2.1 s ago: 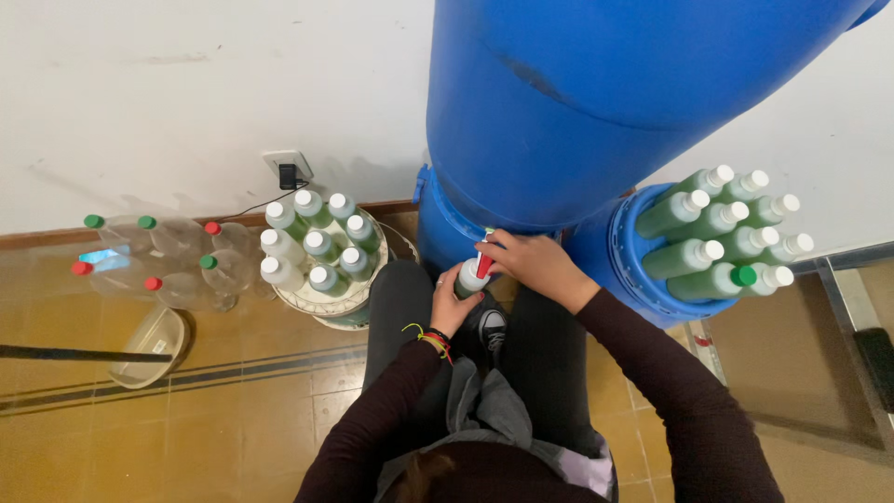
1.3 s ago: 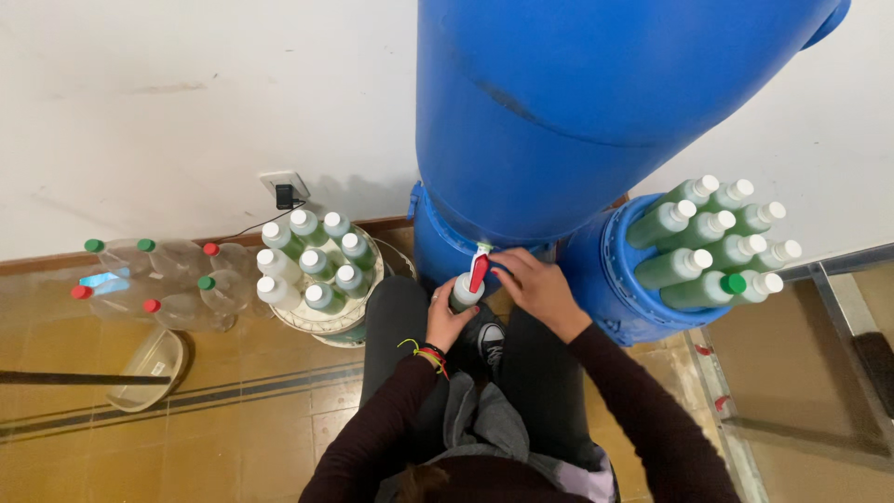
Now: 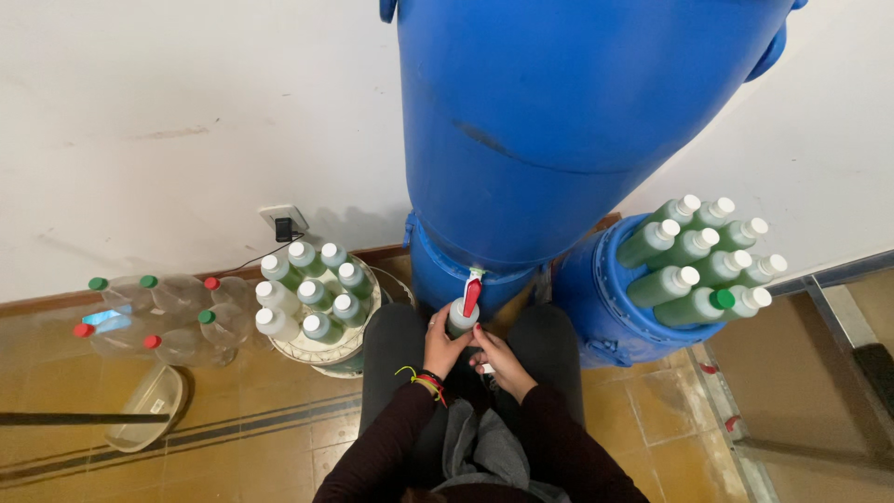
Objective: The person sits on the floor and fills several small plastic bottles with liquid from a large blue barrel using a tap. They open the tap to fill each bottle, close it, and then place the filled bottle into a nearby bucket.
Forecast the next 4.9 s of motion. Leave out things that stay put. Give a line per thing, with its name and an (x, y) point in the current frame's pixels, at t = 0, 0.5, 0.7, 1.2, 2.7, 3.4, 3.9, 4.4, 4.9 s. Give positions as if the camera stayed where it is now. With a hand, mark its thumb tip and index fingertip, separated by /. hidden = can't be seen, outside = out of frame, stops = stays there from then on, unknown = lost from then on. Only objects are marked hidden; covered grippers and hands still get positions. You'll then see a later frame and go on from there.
right hand: (472, 320)/(464, 334) (473, 320)/(463, 336) (472, 321)/(464, 336) (473, 321)/(464, 337) (496, 303)/(494, 291) (465, 314)/(461, 293) (466, 315)/(461, 294) (463, 314)/(461, 293) (459, 312)/(470, 294)

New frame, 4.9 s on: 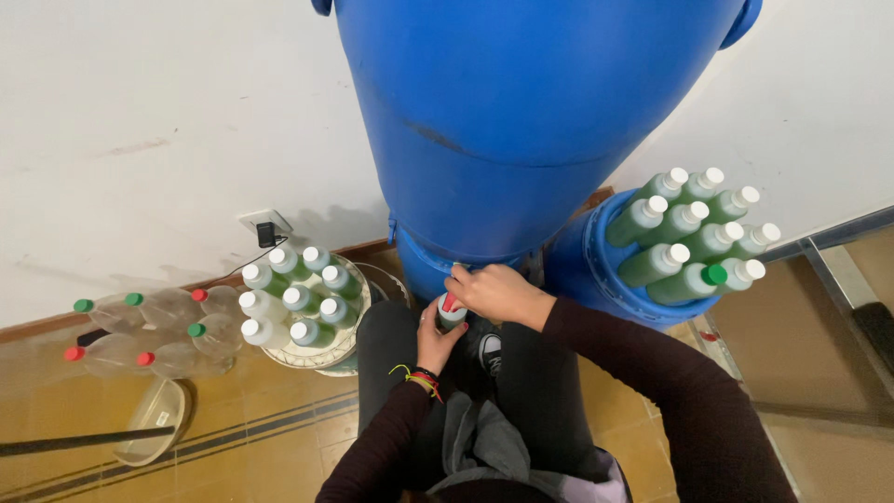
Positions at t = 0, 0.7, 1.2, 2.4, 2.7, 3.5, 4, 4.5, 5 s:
small plastic bottle: (450, 316) (448, 316) (448, 315) (468, 348) (467, 359) (470, 354) (445, 365) (303, 395) (276, 369)
red tap handle: (450, 299) (440, 300) (436, 282) (445, 279) stops
white bottle cap: hidden hidden hidden hidden hidden hidden hidden (287, 402) (261, 370)
left hand: (468, 324)/(445, 294) (467, 323)/(443, 292) (468, 323)/(444, 292) (485, 358)/(469, 323) (485, 373)/(470, 332) (483, 371)/(474, 333) (461, 377)/(450, 344) (340, 392)/(305, 374) (304, 361)/(274, 359)
right hand: (450, 308)/(460, 288) (444, 291)/(452, 286) (431, 289)/(446, 280) (473, 346)/(465, 332) (478, 358)/(469, 351) (467, 376)/(500, 337) (475, 366)/(454, 368) (417, 410)/(394, 378) (442, 409)/(432, 400)

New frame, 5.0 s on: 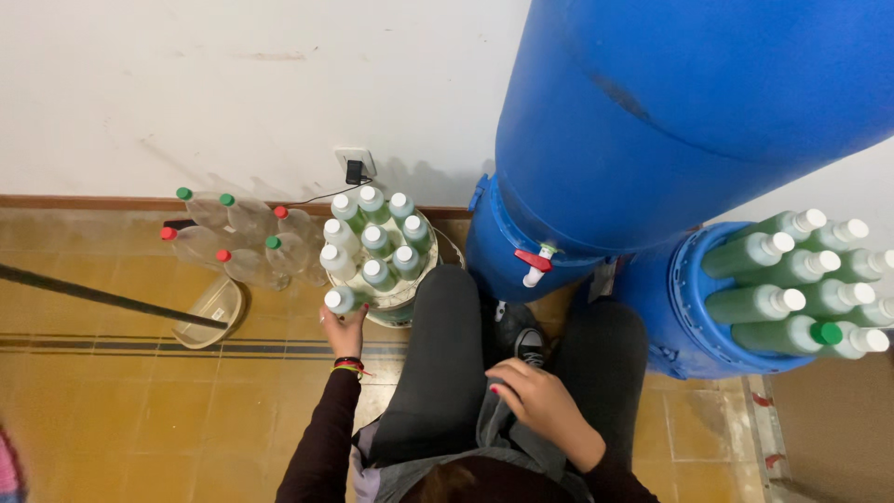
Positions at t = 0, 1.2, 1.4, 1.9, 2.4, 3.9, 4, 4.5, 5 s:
small plastic bottle: (344, 300) (353, 285) stops
small plastic bottle: (339, 263) (339, 263) (335, 260) (287, 270) (510, 354) (527, 336) (525, 336) (511, 308) (518, 301)
white bottle cap: (332, 298) (345, 276) stops
white bottle cap: (330, 253) (330, 253) (330, 252) (278, 270) (517, 347) (557, 317) hidden hidden hidden
left hand: (366, 302)/(339, 291) (324, 270)/(313, 257) (339, 255)/(325, 248) (289, 272)/(270, 262) (517, 359)/(515, 329) (541, 356)/(536, 319) (536, 356)/(532, 319) (526, 325)/(511, 291) (536, 316)/(519, 279)
right hand: (497, 385)/(488, 373) (475, 396)/(470, 382) (477, 392)/(471, 377) (480, 386)/(474, 374) (503, 368)/(515, 332) (540, 321)/(542, 307) (555, 309)/(548, 299) (536, 270)/(524, 248) (533, 261)/(533, 267)

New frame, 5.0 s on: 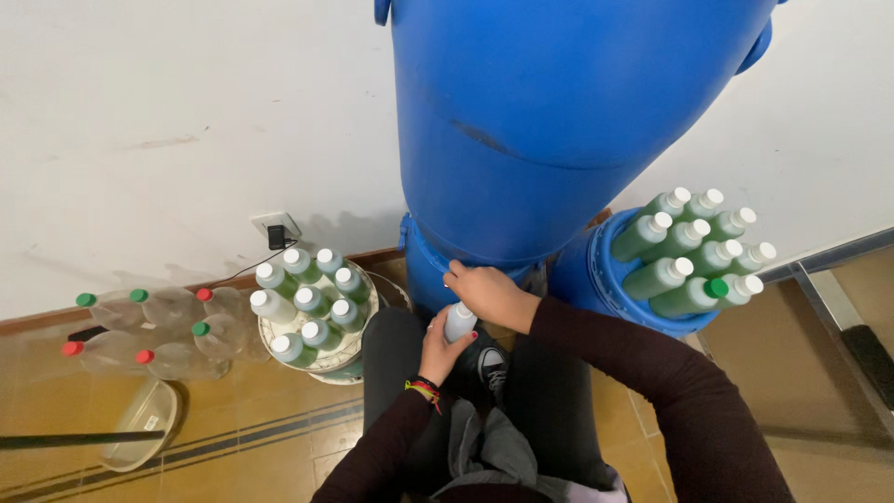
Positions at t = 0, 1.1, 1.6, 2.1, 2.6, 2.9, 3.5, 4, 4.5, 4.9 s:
right hand: (461, 282)/(462, 288) (466, 343)/(471, 325) (473, 313)/(458, 337) (476, 315)/(464, 327) stops

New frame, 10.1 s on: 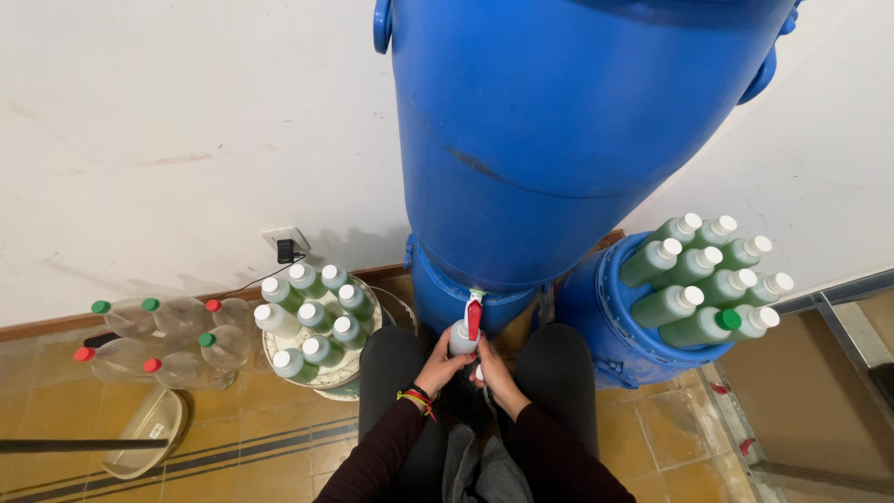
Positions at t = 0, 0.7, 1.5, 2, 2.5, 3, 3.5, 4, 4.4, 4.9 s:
right hand: (479, 329)/(469, 342) (479, 329)/(469, 342) (480, 328)/(471, 339) (481, 329)/(471, 341) (483, 329)/(474, 342) (500, 317)/(499, 298) (495, 317)/(479, 303) (481, 327)/(472, 339) (481, 327)/(474, 330) (482, 328)/(475, 331)

